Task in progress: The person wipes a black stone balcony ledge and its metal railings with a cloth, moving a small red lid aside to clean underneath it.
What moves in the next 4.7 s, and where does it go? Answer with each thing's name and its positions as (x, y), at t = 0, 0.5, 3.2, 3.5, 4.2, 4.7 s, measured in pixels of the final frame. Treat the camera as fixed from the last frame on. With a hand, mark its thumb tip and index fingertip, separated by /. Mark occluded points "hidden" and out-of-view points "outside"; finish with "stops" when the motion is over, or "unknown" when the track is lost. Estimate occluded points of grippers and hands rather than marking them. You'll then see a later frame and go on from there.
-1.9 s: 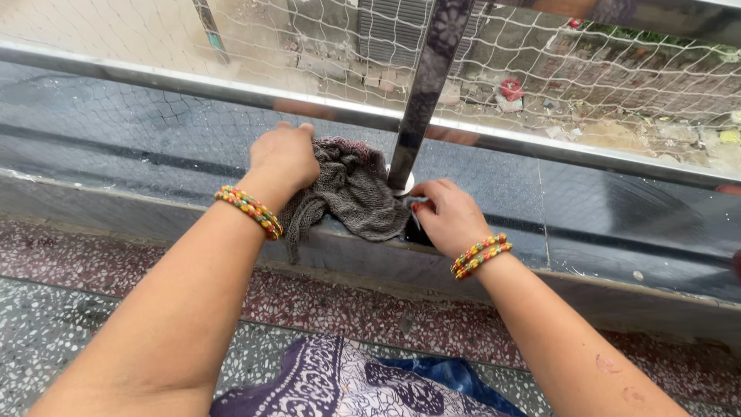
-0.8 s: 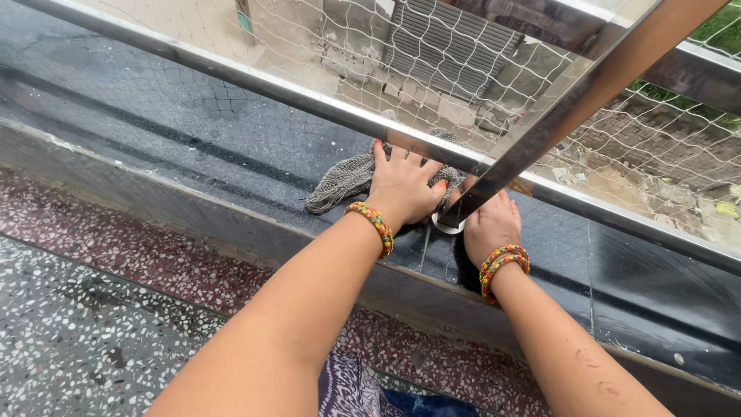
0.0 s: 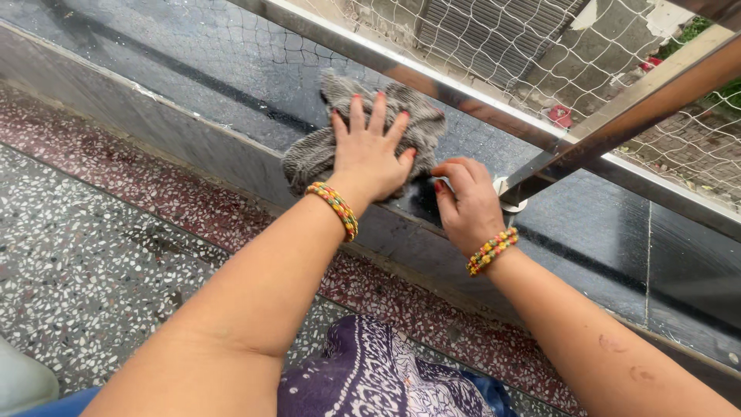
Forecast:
grey knitted cloth: (361, 137) (280, 96) hidden (171, 86) (363, 130) (379, 129)
left hand: (407, 149)/(398, 110) (315, 94)/(294, 61) unknown
right hand: (443, 185)/(441, 172) (390, 156)/(392, 130) (349, 155)/(362, 118) (352, 157)/(367, 121) (436, 100)/(436, 87) (454, 93)/(482, 93)

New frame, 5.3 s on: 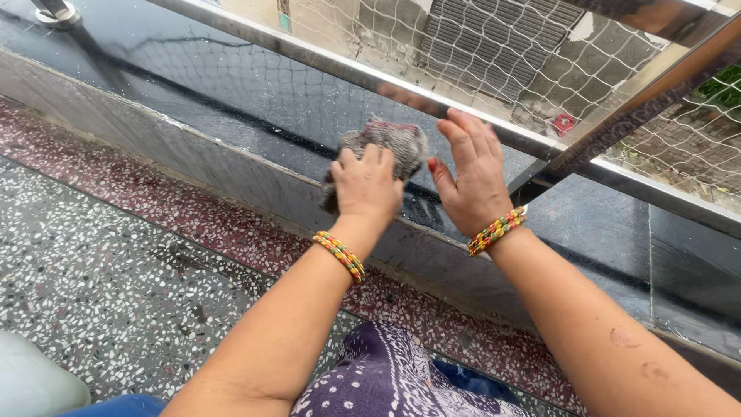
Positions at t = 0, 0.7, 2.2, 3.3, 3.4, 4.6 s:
grey knitted cloth: (382, 151) (504, 118) (445, 266) (612, 283) (603, 286) (637, 286)
left hand: (397, 184)/(384, 159) (436, 104)/(441, 104) unknown
right hand: (431, 162)/(444, 123) (483, 144)/(526, 70) (465, 281)/(447, 240) (692, 272)/(692, 268) (676, 280)/(698, 280) (627, 271)/(676, 265)

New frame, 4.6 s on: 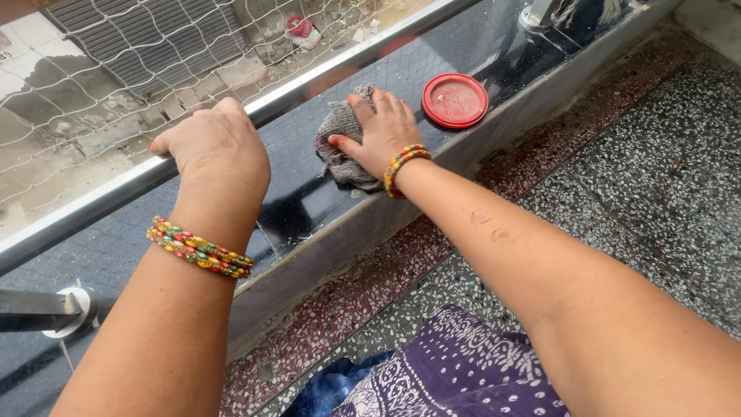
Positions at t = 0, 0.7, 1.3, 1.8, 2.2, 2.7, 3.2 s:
grey knitted cloth: (350, 141) (333, 140) (343, 123) (181, 174) (116, 282) (262, 223) (353, 142)
left hand: (246, 155)/(216, 119) (270, 153)/(231, 115) (271, 151)/(242, 116) (297, 142)/(260, 97) (329, 124)/(271, 99) (307, 138)/(260, 115) (293, 125)/(254, 104)
right hand: (328, 144)/(349, 97) (316, 149)/(331, 101) (334, 103)/(369, 82) (180, 198)/(178, 141) (134, 319)/(105, 269) (265, 237)/(257, 189) (341, 132)/(350, 97)

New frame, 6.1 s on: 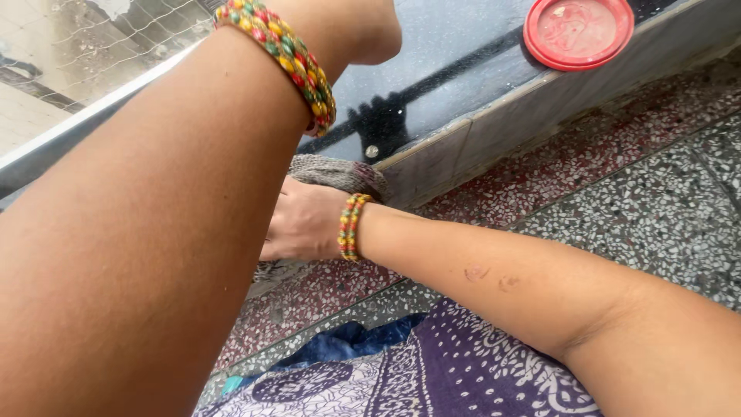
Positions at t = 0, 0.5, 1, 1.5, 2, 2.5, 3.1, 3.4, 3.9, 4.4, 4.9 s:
grey knitted cloth: (324, 183) (444, 179) (364, 212) (504, 131) (465, 144) (531, 119) (488, 150) (487, 140) (347, 232) (385, 160) (358, 180)
left hand: (374, 29)/(364, 14) (367, 53)/outside (344, 60)/(344, 5) (336, 60)/(337, 12) (330, 71)/(326, 21) (340, 58)/(328, 15) (342, 44)/(327, 5) (334, 56)/(327, 14) (328, 64)/(337, 17) (346, 37)/outside (342, 56)/outside
right hand: (273, 242)/(247, 243) (451, 198)/(410, 209) (387, 232)/(362, 241) (511, 156)/(494, 148) (474, 147)/(506, 125) (541, 114)/(511, 105) (534, 119)/(505, 112) (495, 141)/(471, 142) (363, 175)/(349, 184) (345, 171)/(346, 122) (334, 162)/(332, 129)

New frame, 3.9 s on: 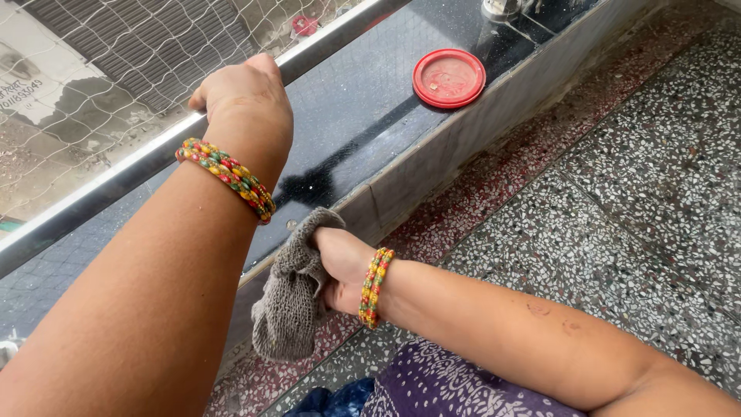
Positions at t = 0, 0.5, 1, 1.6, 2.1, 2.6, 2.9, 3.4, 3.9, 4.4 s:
grey knitted cloth: (292, 290) (317, 218) (299, 240) (331, 215) (329, 200) (316, 218) (315, 218) (351, 174) (317, 199) (295, 220)
left hand: (254, 146)/(259, 108) (268, 123)/(258, 76) (267, 138)/(252, 82) (272, 133)/(269, 112) (278, 123)/(275, 115) (278, 127)/(274, 108) (270, 133)/(267, 110) (276, 137)/(261, 82) (293, 154)/(266, 86) (196, 200)/(190, 170)
right hand: (301, 234)/(288, 244) (282, 234)/(277, 190) (273, 227)/(270, 198) (248, 250)/(264, 219) (308, 181)/(300, 152) (215, 252)/(223, 246) (285, 208)/(278, 177) (254, 195)/(256, 153) (279, 184)/(274, 158) (263, 220)/(246, 199)

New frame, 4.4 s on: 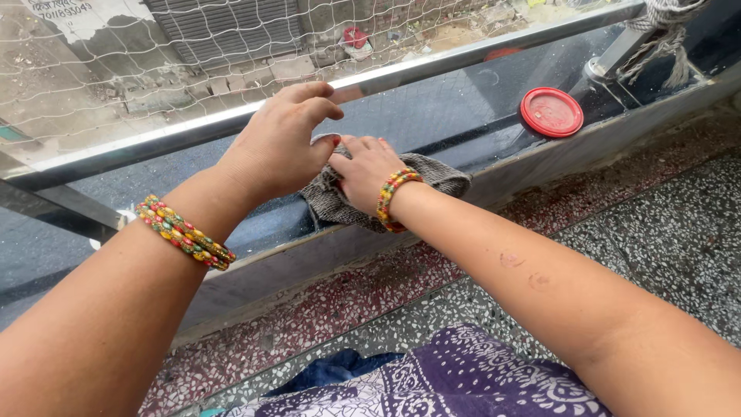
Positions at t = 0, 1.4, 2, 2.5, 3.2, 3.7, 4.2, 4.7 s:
grey knitted cloth: (370, 191) (247, 223) (190, 303) (299, 228) (14, 138) (62, 199) (32, 237) (79, 241)
left hand: (334, 140)/(335, 114) (281, 142)/(221, 136) (279, 147)/(226, 135) (262, 170)/(224, 115) outside (40, 210)/(62, 190) outside outside
right hand: (344, 182)/(333, 159) (234, 194)/(238, 177) (210, 297)/(180, 286) (285, 200)/(262, 181) (34, 130)/outside (49, 184)/(29, 147) (65, 290)/(53, 181) (86, 239)/(99, 216)

